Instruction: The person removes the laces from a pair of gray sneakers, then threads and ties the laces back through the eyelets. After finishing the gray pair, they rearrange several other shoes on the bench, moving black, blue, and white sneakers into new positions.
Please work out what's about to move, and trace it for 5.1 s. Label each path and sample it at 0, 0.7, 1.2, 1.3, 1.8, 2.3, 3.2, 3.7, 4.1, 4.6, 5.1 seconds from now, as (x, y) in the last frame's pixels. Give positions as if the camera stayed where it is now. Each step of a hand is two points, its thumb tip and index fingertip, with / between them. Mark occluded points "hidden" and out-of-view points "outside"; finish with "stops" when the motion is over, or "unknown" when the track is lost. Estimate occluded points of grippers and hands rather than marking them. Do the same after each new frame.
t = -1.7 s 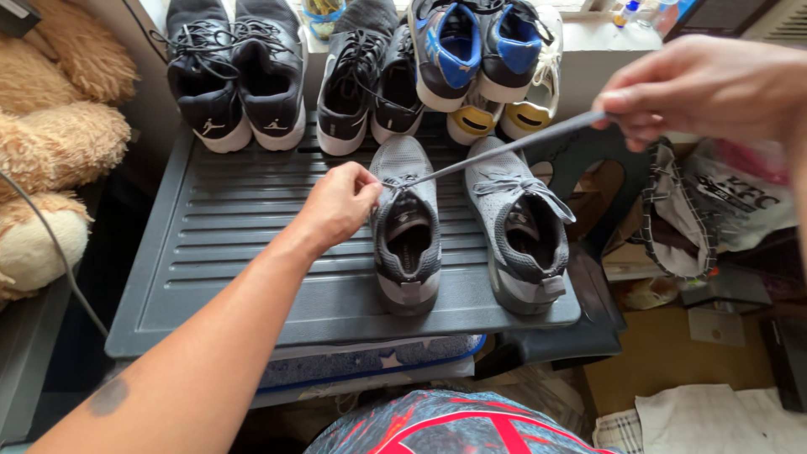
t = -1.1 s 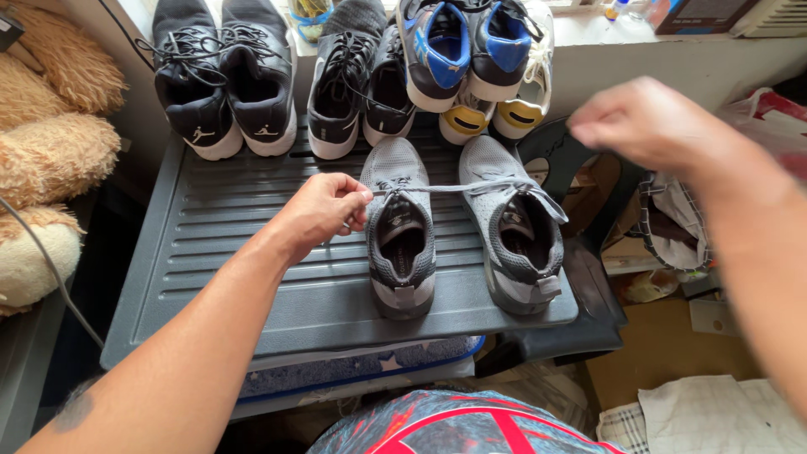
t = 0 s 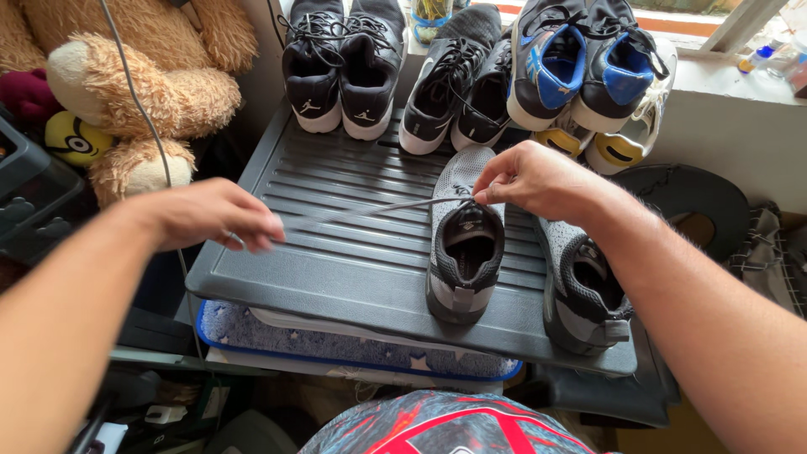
gray shoelace: (435, 202) (474, 193) (483, 193) (482, 193) (483, 189) (488, 166) (491, 169) (485, 169) (488, 170) (481, 189) (489, 194)
left hand: (278, 226)/(276, 238) (459, 183)/(451, 188) (444, 193)/(426, 205) (436, 191)/(423, 210) (447, 131)/(458, 141) (493, 131)/(503, 130) (489, 165)/(483, 182) (487, 148)/(490, 157) (480, 146)/(476, 156) (426, 169)/(411, 188) (475, 187)/(451, 201)
right hand: (480, 200)/(478, 195) (501, 197)/(505, 198) (557, 196)/(561, 211) (571, 188)/(578, 209) (539, 113)/(527, 122) (490, 141)/(479, 141) (506, 150)/(514, 149) (489, 163)/(498, 171) (510, 160)/(520, 176) (540, 195)/(558, 225) (540, 172)/(543, 172)

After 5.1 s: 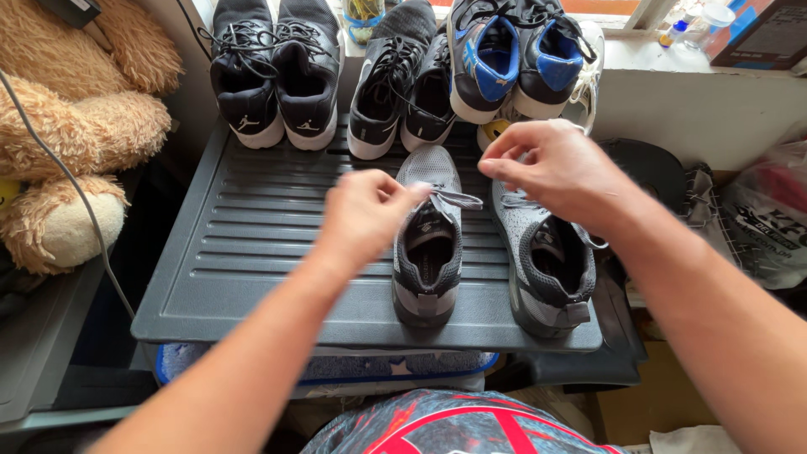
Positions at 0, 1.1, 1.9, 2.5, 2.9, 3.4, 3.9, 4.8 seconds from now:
gray shoelace: (438, 195) (437, 200) (429, 192) (433, 205) (432, 214) (182, 193) stops
left hand: (422, 190)/(402, 207) (398, 159)/(397, 178) (392, 159)/(400, 171) (383, 152)/(400, 167) (390, 163)/(397, 184) (395, 224)/(364, 199) (377, 240)/(388, 224) (406, 264)/(394, 255)
right hand: (482, 168)/(487, 167) (469, 209)/(464, 186) (476, 200)/(492, 203) (481, 143)/(480, 164) (470, 161)/(486, 179) (464, 201)/(488, 168) (472, 232)/(461, 220) (572, 264)/(569, 258)

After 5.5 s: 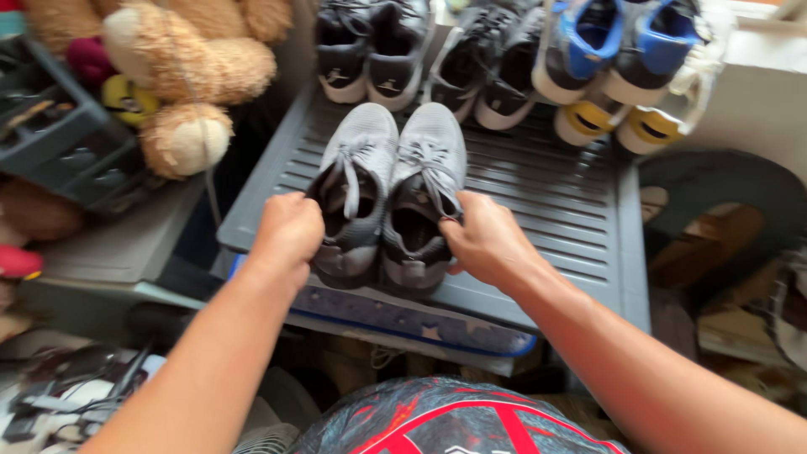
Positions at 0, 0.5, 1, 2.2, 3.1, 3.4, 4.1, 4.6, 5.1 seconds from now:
gray knit sneaker (left foot): (353, 193) (283, 165) (283, 153) (283, 149) (283, 149) (283, 149) (283, 149) (283, 149) (288, 143)
gray knit sneaker (right foot): (424, 197) (336, 169) (331, 158) (351, 156) stops
black and blue sneaker (left foot): (577, 44) (577, 44) (577, 44) (598, 21) (569, 50) (473, 133) (414, 197) stops
black and blue sneaker (right foot): (653, 44) (653, 44) (653, 44) (667, 34) (647, 65) (547, 148) (483, 209) (478, 199) (483, 193)
left hand: (315, 207)/(332, 208) (249, 172)/(262, 171) (253, 162)/(265, 166) (606, 49)/(572, 82) (566, 95)/(557, 112) (464, 204)/(454, 201) (401, 235)/(414, 250) (378, 215)/(363, 215) (351, 223)/(327, 189)
right hand: (442, 222)/(442, 219) (353, 187)/(359, 198) (341, 175)/(350, 182) (708, 38)/(689, 76) (657, 98)/(640, 106) (547, 211)/(546, 192) (486, 250)/(487, 250) (473, 215)/(502, 180) (404, 270)/(422, 238)

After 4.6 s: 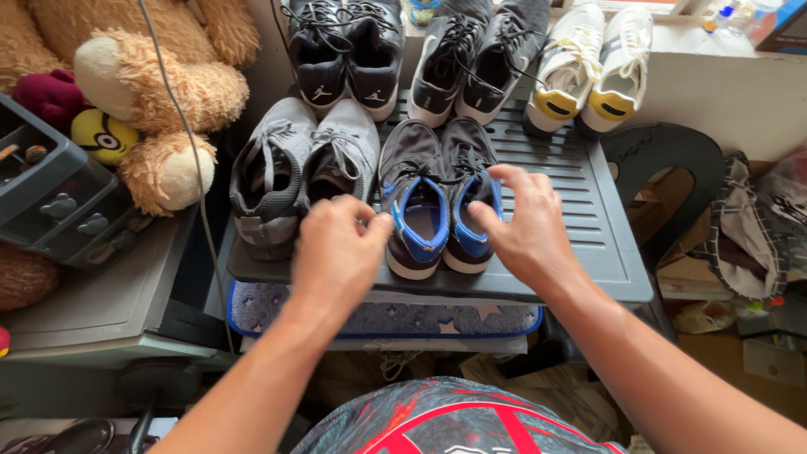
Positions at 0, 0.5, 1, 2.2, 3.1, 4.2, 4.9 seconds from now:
gray knit sneaker (left foot): (271, 177) (272, 163) (265, 181) (251, 187) stops
gray knit sneaker (right foot): (340, 164) (343, 170) (336, 189) (320, 197) stops
black and blue sneaker (left foot): (412, 195) (413, 196) (410, 207) (413, 227) (400, 218) (413, 208) (406, 212)
black and blue sneaker (right foot): (470, 193) (472, 187) (470, 196) (471, 214) (462, 214) (474, 214) (469, 218)
white and yellow sneaker (left foot): (566, 69) (566, 69) (566, 69) (573, 71) (565, 124) (545, 237) (540, 225)
white and yellow sneaker (right foot): (618, 72) (618, 72) (618, 72) (625, 68) (622, 122) (604, 227) (598, 218)
dark Nike sneaker (left foot): (448, 61) (448, 61) (448, 61) (459, 48) (449, 67) stops
left hand: (388, 220)/(370, 222) (356, 232)/(324, 202) (335, 249)/(303, 237) (480, 133)/(475, 96) (467, 173)/(456, 157) (486, 283)/(467, 252) (476, 287)/(460, 248)
right hand: (475, 208)/(495, 172) (418, 268)/(427, 236) (419, 280)/(431, 245) (563, 132)/(587, 87) (581, 184)/(586, 157) (559, 313)/(566, 275) (556, 302)/(561, 265)

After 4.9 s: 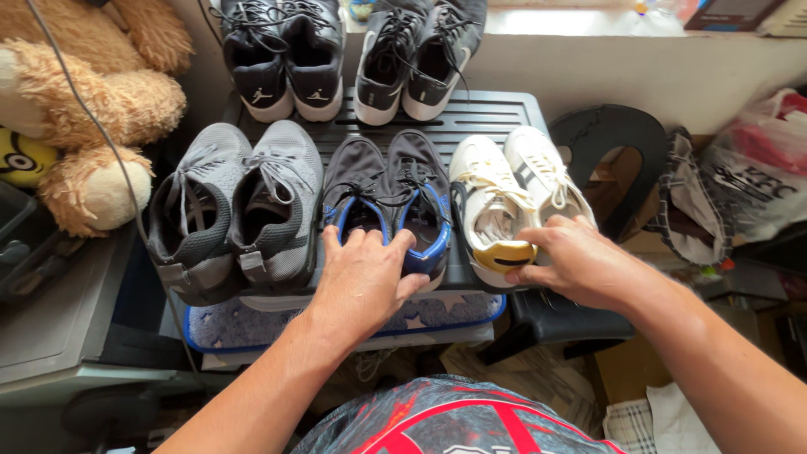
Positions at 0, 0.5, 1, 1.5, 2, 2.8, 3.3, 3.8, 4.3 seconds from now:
dark Nike sneaker (left foot): (388, 59) (388, 59) (388, 33) (409, 40) (448, 42) (407, 33) (429, 33) stops
dark Nike sneaker (right foot): (443, 55) (443, 55) (442, 33) (462, 41) (496, 54) (456, 42) (481, 44) stops
left hand: (426, 278)/(408, 240) (355, 116)/(340, 124) (369, 110)/(372, 66) (422, 102)/(409, 97) (470, 111)/(453, 112) (430, 106)/(412, 106) (450, 108)/(435, 104) (305, 50)/(298, 40) (266, 94)/(237, 59)
right hand: (509, 284)/(513, 246) (522, 135)/(541, 135) (421, 104)/(432, 65) (451, 97)/(460, 80) (495, 114)/(497, 99) (456, 107)/(459, 89) (481, 113)/(484, 96) (485, 46)/(496, 36) (361, 98)/(356, 91)

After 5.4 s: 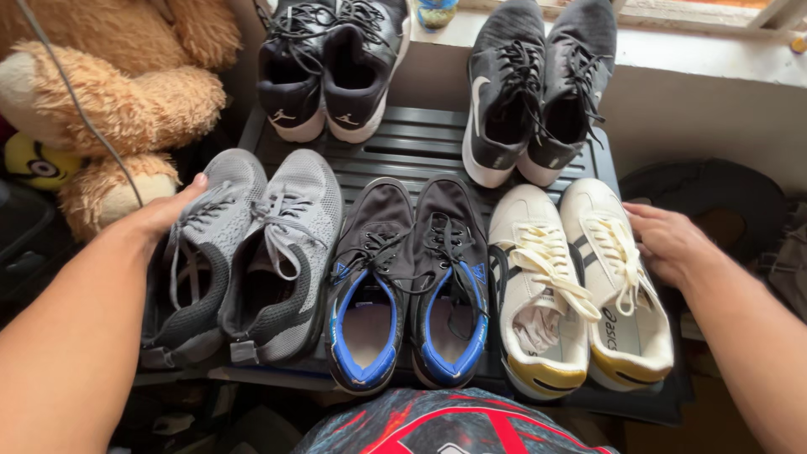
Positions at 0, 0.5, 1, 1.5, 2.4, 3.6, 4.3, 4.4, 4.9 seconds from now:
gray knit sneaker (left foot): (199, 256) (225, 222) stops
white and yellow sneaker (right foot): (614, 281) (630, 290) stops
dark Nike sneaker (left foot): (503, 92) (503, 92) (503, 92) (503, 92) (512, 80) (478, 80) (469, 77) (469, 78) (437, 88)
dark Nike sneaker (right foot): (571, 91) (571, 91) (571, 91) (571, 91) (575, 83) (546, 78) (535, 82) (535, 83) (504, 92)
left hand: (205, 176)/(212, 209) (299, 112)/(280, 68) (305, 117)/(284, 107) (300, 126)/(276, 100) (516, 167)/(500, 147) (444, 183)/(428, 170) (469, 161)/(465, 116) (468, 154)/(459, 135) (444, 161)/(427, 162)
right hand: (622, 218)/(613, 209) (516, 95)/(522, 75) (353, 119)/(358, 95) (354, 134)/(351, 87) (556, 164)/(564, 144) (480, 187)/(488, 167) (510, 157)/(526, 117) (506, 160)/(518, 134) (488, 163)/(491, 149)

